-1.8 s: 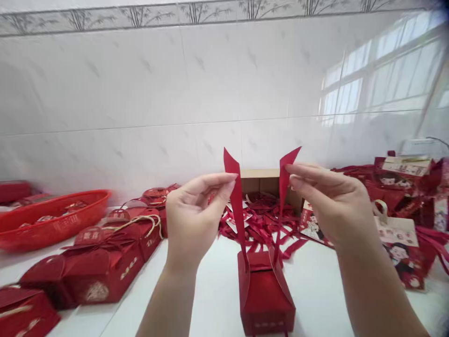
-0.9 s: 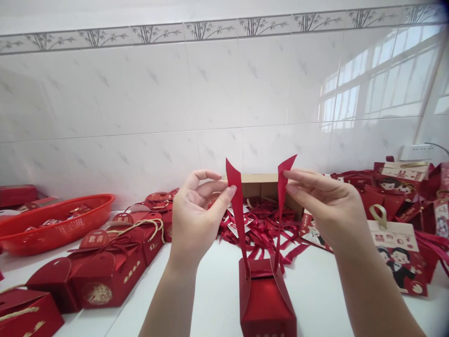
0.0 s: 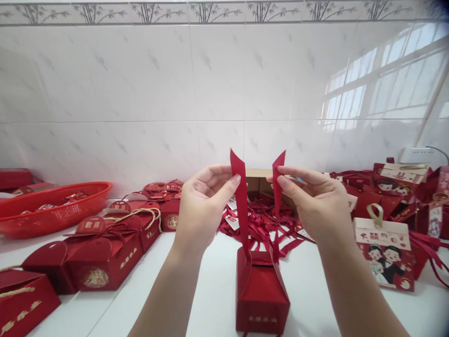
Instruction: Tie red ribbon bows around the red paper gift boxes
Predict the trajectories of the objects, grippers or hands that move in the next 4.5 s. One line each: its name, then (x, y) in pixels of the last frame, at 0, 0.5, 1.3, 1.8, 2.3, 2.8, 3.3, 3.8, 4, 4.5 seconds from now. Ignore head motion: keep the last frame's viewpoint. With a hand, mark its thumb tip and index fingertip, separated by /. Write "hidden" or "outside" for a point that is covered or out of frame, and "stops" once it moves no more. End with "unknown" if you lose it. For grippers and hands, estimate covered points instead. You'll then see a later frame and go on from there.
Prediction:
small red paper gift box: (262, 293) (262, 293) (262, 293) (262, 293) (262, 293) (262, 293) (262, 293) (248, 274) (248, 277) (254, 293)
red satin ribbon: (242, 208) (263, 197) (248, 203) (268, 222) (263, 268) (263, 269) (250, 253) (248, 252) (248, 256) (252, 262)
left hand: (244, 179)/(236, 170) (264, 194)/(244, 172) (245, 185)/(243, 176) (249, 191)/(245, 179) (182, 246)/(196, 241) (243, 266)/(235, 256) (240, 255)/(226, 249) (232, 246)/(217, 258) (233, 254)/(215, 259) (235, 260)/(216, 267)
right hand: (280, 180)/(279, 168) (265, 202)/(253, 190) (268, 199)/(250, 203) (283, 211)/(270, 215) (361, 292)/(371, 310) (292, 269)/(290, 251) (263, 267)/(278, 266) (263, 252)/(273, 262) (267, 251)/(279, 261) (277, 255)/(295, 269)

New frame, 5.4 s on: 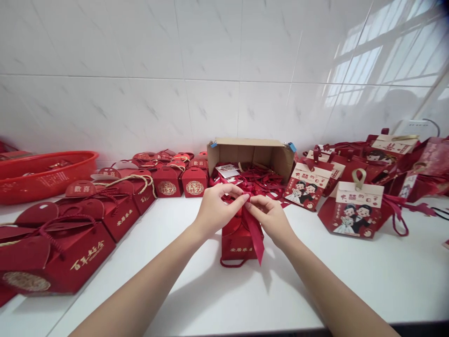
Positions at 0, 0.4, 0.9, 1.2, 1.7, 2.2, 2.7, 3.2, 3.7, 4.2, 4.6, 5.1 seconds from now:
small red paper gift box: (239, 239) (239, 239) (239, 239) (239, 239) (239, 239) (239, 239) (239, 239) (239, 239) (239, 239) (235, 249) (228, 250) (231, 250)
red satin ribbon: (248, 213) (248, 213) (245, 208) (241, 205) (238, 207) (236, 213) (236, 212) (236, 212) (235, 213) (238, 214) (236, 218) (237, 218)
left hand: (246, 194)/(244, 198) (232, 210)/(221, 222) (243, 196)/(243, 202) (236, 190)/(232, 200) (233, 206)/(228, 209) (238, 212)/(230, 211) (238, 212)/(232, 211) (238, 215)/(230, 211) (234, 214)/(230, 207) (238, 215)/(236, 218) (234, 219)/(236, 218) (234, 218)/(233, 218)
right hand: (244, 203)/(244, 203) (246, 202)/(245, 205) (243, 215)/(235, 218) (240, 207)/(238, 216) (241, 208)/(244, 207) (237, 218)/(235, 211) (239, 215)/(240, 221) (238, 214)/(242, 224) (238, 216)/(237, 225) (237, 216)/(235, 218) (239, 219)/(230, 226) (250, 218)/(245, 217)

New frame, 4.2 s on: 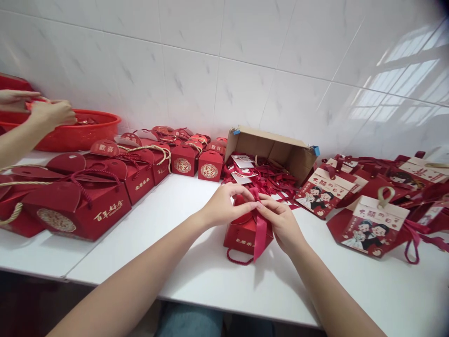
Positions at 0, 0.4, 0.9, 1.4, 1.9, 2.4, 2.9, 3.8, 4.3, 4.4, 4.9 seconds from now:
small red paper gift box: (246, 234) (239, 233) (242, 234) (246, 244) stops
red satin ribbon: (257, 202) (254, 205) (254, 206) (260, 214) (251, 216) (251, 219) (251, 219) (254, 218) (256, 215) (259, 213) (262, 213)
left hand: (257, 203)/(253, 205) (252, 206)/(253, 205) (251, 205)/(250, 205) (253, 217)/(255, 216) (249, 212)/(257, 208) (245, 214)/(243, 217) (245, 215)/(241, 215) (257, 211)/(247, 219) (261, 210)/(247, 212) (263, 210)/(245, 212) (263, 209)/(249, 215)
right hand: (257, 204)/(252, 206) (258, 207)/(247, 211) (267, 209)/(263, 207) (266, 208)/(264, 203) (271, 220)/(250, 221) (268, 222)/(246, 227) (270, 221)/(248, 226) (271, 222)/(250, 226) (271, 219)/(256, 220) (271, 215)/(266, 209) (272, 209)/(273, 204)

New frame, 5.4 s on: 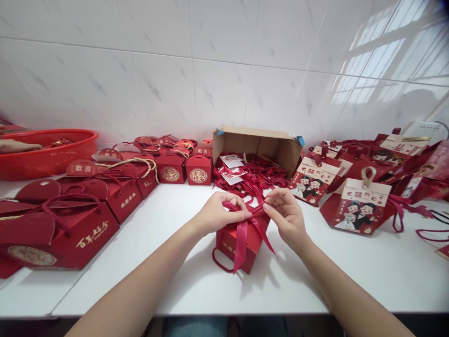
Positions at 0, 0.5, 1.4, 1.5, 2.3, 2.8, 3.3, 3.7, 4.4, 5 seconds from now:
small red paper gift box: (241, 243) (241, 244) (241, 243) (241, 242) (242, 240) (319, 212) (347, 210) (346, 197) stops
red satin ribbon: (253, 213) (252, 213) (252, 215) (251, 215) (249, 219) (326, 200) (357, 200) (350, 183) stops
gift bag with cartoon wedding couple: (361, 207) (361, 207) (361, 207) (361, 207) (361, 207) (361, 207) (440, 234) outside stops
left hand: (254, 215)/(246, 217) (254, 210)/(245, 217) (251, 215)/(243, 216) (251, 215)/(242, 215) (235, 185)/(235, 206) (227, 181)/(230, 191) (232, 190)/(227, 196) (230, 202)/(228, 197) (202, 186)/(189, 178) (205, 175)/(184, 173)
right hand: (265, 204)/(269, 198) (267, 204)/(270, 198) (266, 205)/(273, 205) (266, 205)/(274, 206) (266, 254)/(244, 206) (324, 218)/(334, 201) (343, 214)/(377, 205) (332, 205)/(372, 188) (240, 194)/(241, 182) (235, 196)/(233, 185)

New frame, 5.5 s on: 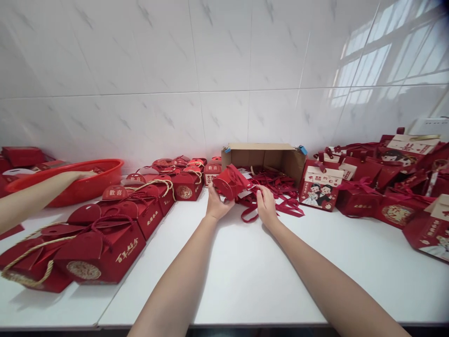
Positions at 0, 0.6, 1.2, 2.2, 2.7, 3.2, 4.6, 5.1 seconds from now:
small red paper gift box: (229, 183) (224, 180) (233, 185) (223, 188) (243, 233) (245, 238) (241, 255) (241, 255)
red satin ribbon: hidden hidden hidden (270, 195) (278, 162) (261, 168) (269, 180) (254, 224)
left hand: (234, 199)/(217, 181) (222, 186)/(222, 186) (238, 198)/(223, 186) (229, 196)/(216, 191) (235, 259)/(219, 212) (250, 233)/(233, 210) (241, 225)/(237, 230) (231, 211)/(243, 206)
right hand: (260, 191)/(256, 186) (250, 196)/(248, 187) (252, 196)/(249, 189) (262, 192)/(262, 188) (282, 142)/(284, 132) (267, 151)/(264, 148) (267, 158)/(265, 143) (235, 184)/(228, 189)

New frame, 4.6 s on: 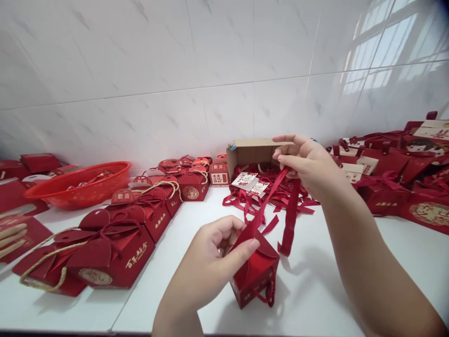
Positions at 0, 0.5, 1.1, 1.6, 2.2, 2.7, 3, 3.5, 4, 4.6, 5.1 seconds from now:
small red paper gift box: (254, 268) (254, 268) (254, 268) (254, 268) (250, 267) (252, 267) (252, 267) (253, 267) (253, 269) (253, 247) (256, 252)
red satin ribbon: (281, 183) (266, 232) (273, 235) (279, 238) (271, 234) (273, 236) (274, 237) (279, 242) (257, 214) (270, 237) (263, 240)
left hand: (251, 234)/(247, 239) (240, 218)/(252, 212) (243, 222)/(255, 215) (257, 230)/(274, 224) (230, 231)/(245, 225) (243, 239)/(244, 241) (244, 239)/(249, 239) (245, 232)/(249, 240) (246, 252)/(233, 256) (225, 229)/(221, 217) (228, 234)/(224, 216)
right hand: (277, 157)/(274, 140) (242, 187)/(235, 192) (241, 225)/(257, 236) (260, 230)/(272, 229) (269, 237)/(275, 228) (269, 239)/(273, 231) (265, 241)/(272, 234) (257, 238)/(248, 224) (263, 187)/(265, 195) (240, 216)/(261, 220) (232, 227)/(247, 234)

